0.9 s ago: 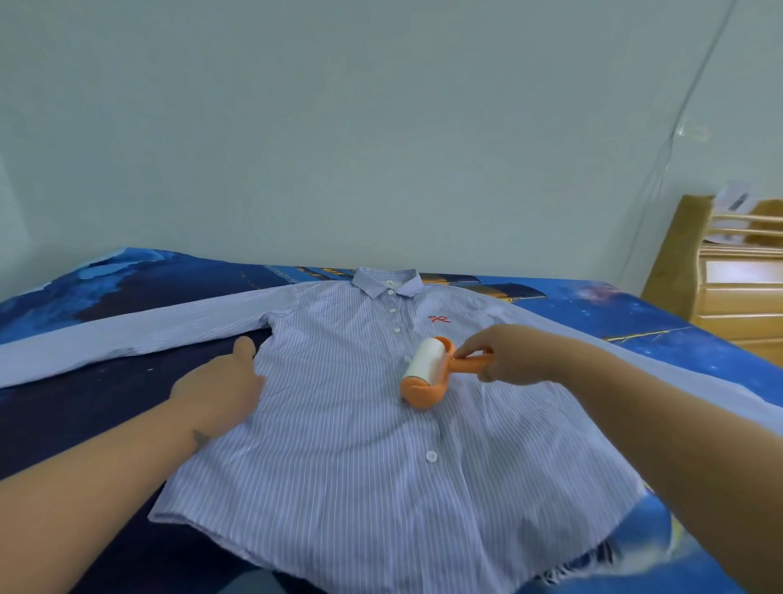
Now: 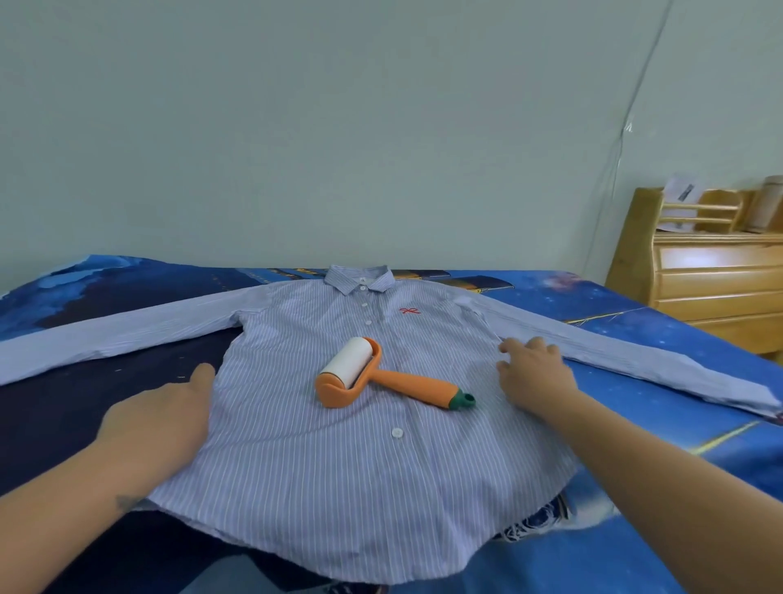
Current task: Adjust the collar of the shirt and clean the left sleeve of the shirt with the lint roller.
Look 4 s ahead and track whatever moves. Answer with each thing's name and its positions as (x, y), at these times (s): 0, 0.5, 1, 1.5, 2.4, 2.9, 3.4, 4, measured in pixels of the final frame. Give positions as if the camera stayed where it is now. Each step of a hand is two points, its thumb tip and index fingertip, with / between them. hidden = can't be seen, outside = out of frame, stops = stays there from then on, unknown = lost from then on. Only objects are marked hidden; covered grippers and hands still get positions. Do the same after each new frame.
orange lint roller: (373, 377) (373, 377) (373, 377) (372, 383) (460, 314) (473, 285) (483, 284) (473, 276)
left hand: (198, 394)/(204, 390) (184, 404)/(220, 388) (199, 405)/(232, 366) (273, 372)/(299, 365) (367, 334)/(368, 340) (440, 315)/(446, 305) (444, 321)/(447, 309) (444, 315)/(446, 306)
right hand: (505, 362)/(503, 346) (547, 382)/(522, 379) (499, 382)/(486, 360) (392, 391)/(393, 378) (478, 321)/(478, 318) (491, 289)/(489, 292) (498, 289)/(500, 289) (473, 271)/(474, 269)

